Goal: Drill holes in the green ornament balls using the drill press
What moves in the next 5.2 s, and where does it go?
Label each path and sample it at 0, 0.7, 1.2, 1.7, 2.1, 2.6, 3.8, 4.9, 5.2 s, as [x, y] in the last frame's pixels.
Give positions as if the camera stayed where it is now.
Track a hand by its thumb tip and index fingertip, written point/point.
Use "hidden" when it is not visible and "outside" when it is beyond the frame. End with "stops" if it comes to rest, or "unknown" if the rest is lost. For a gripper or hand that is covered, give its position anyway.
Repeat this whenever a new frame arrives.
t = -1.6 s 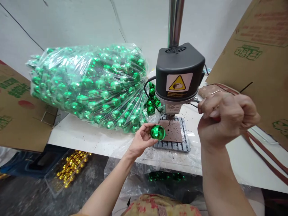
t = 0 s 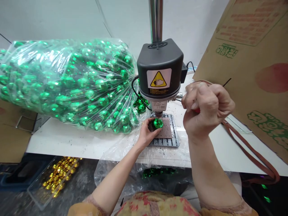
drill press feed lever with red grip: [187, 101] [188, 99] [185, 104] [184, 106] [184, 107] [187, 98] [187, 98] [188, 99] [187, 102]
green ornament ball: [158, 124] [160, 125] [160, 125] [160, 125] [160, 125] [165, 172] hidden hidden hidden
green ornament ball: hidden hidden hidden hidden hidden hidden [141, 113] [160, 125] [160, 125]
left hand: [161, 128]/[155, 119] [164, 129]/[158, 120] [164, 129]/[158, 120] [164, 129]/[159, 121] [164, 129]/[158, 121] [168, 177]/[167, 163] [140, 112]/[140, 107] [163, 130]/[159, 119] [163, 130]/[159, 119]
right hand: [200, 83]/[199, 109] [197, 76]/[199, 103] [195, 98]/[200, 119] [187, 109]/[199, 125] [187, 112]/[198, 127] [200, 72]/[203, 96] [200, 74]/[201, 100] [200, 75]/[202, 102] [197, 90]/[201, 112]

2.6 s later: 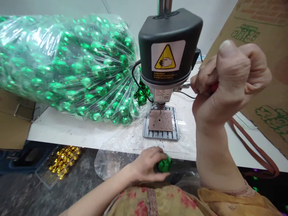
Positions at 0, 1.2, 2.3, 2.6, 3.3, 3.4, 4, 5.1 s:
drill press feed lever with red grip: [198, 86] [199, 86] [201, 87] [197, 91] [192, 95] [192, 95] [198, 89] [200, 86]
green ornament ball: hidden [141, 105] [161, 118] [161, 118] [160, 118] [160, 118] [160, 118] hidden
left hand: [166, 168]/[166, 155] [141, 103]/[140, 99] [164, 123]/[160, 112] [164, 123]/[160, 112] [164, 123]/[160, 112] [164, 123]/[160, 112] [164, 122]/[158, 113] [142, 107]/[146, 101]
right hand: [222, 48]/[221, 83] [223, 51]/[216, 87] [224, 52]/[217, 90] [215, 74]/[213, 104] [196, 101]/[205, 119] [195, 102]/[204, 120] [209, 77]/[209, 107] [220, 50]/[216, 89]

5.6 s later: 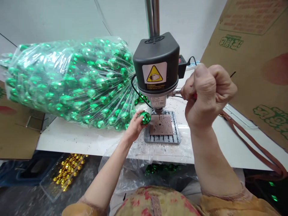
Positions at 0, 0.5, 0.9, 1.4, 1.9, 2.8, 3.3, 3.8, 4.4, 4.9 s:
drill press feed lever with red grip: [186, 93] [187, 93] [187, 93] [185, 97] [184, 100] [185, 92] [184, 90] [183, 89] [184, 88] [186, 88]
green ornament ball: [145, 118] [155, 120] [161, 121] [161, 121] [161, 122] [159, 122] [160, 168] hidden hidden hidden
green ornament ball: hidden hidden hidden hidden hidden hidden hidden hidden [141, 109] [154, 120]
left hand: [146, 117]/[144, 111] [158, 123]/[153, 116] [163, 126]/[158, 116] [164, 126]/[159, 116] [164, 126]/[159, 116] [165, 126]/[157, 118] [162, 186]/[171, 175] unknown
right hand: [196, 67]/[198, 95] [196, 66]/[197, 96] [190, 74]/[189, 92] [195, 85]/[200, 109] [189, 100]/[197, 118] [193, 67]/[199, 92] [195, 52]/[202, 80] [196, 54]/[200, 83] [198, 53]/[198, 84] [197, 49]/[198, 83]

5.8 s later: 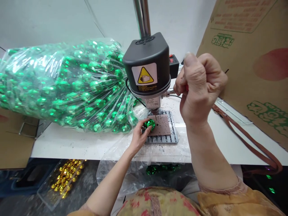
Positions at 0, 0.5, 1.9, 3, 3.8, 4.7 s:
drill press feed lever with red grip: [179, 90] [179, 90] [177, 97] [176, 98] [176, 90] [177, 89]
green ornament ball: [150, 125] [154, 120] [158, 122] [158, 122] [158, 177] hidden
left hand: [151, 126]/[150, 120] [156, 122]/[152, 114] [162, 127]/[156, 117] [161, 127]/[156, 118] [158, 169]/[163, 157] [138, 106]/[139, 101]
right hand: [188, 51]/[191, 86] [189, 52]/[191, 86] [187, 84]/[192, 109] [185, 96]/[194, 116] [186, 52]/[193, 81] [186, 53]/[190, 83]

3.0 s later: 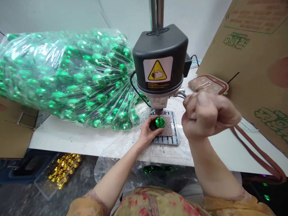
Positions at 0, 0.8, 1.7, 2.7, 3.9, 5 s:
drill press feed lever with red grip: [187, 100] [189, 90] [191, 89] [192, 91] [193, 92] [187, 101]
green ornament ball: [160, 122] [157, 178] hidden hidden hidden hidden
green ornament ball: hidden hidden hidden [148, 118] [160, 122] [160, 123]
left hand: [163, 128]/[158, 118] [157, 170]/[163, 158] [140, 104]/[141, 98] [145, 115]/[146, 111] [162, 126]/[158, 115] [163, 126]/[159, 116]
right hand: [200, 97]/[205, 120] [208, 47]/[211, 82] [208, 48]/[207, 83] [210, 51]/[207, 88] [208, 57]/[209, 91] [194, 103]/[202, 122]

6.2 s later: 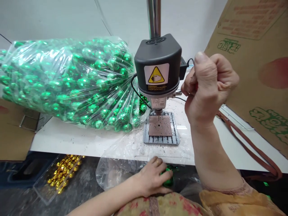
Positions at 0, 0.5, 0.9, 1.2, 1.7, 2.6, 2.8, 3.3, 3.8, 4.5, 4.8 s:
drill press feed lever with red grip: [186, 91] [186, 91] [187, 90] [186, 91] [187, 92] [187, 92] [187, 93] [184, 99] [183, 101] [185, 91] [184, 91]
green ornament ball: [143, 107] [143, 107] [142, 106] [147, 119] [157, 120] [162, 122] [162, 122] [160, 121] [159, 121] [158, 121] [165, 175]
left hand: [171, 192]/[173, 176] [144, 112]/[148, 110] [145, 109]/[144, 103] [142, 117]/[142, 113] [157, 122]/[152, 116] [165, 127]/[159, 118] [164, 126]/[158, 117] [165, 126]/[158, 118] [165, 126]/[158, 118] [163, 126]/[156, 120] [170, 193]/[172, 179]
right hand: [196, 53]/[203, 84] [199, 52]/[201, 85] [200, 53]/[200, 86] [199, 54]/[201, 85] [200, 57]/[203, 86] [199, 55]/[204, 87] [199, 60]/[203, 91] [197, 92]/[202, 113] [188, 107]/[196, 122] [197, 59]/[202, 87] [200, 57]/[204, 84]

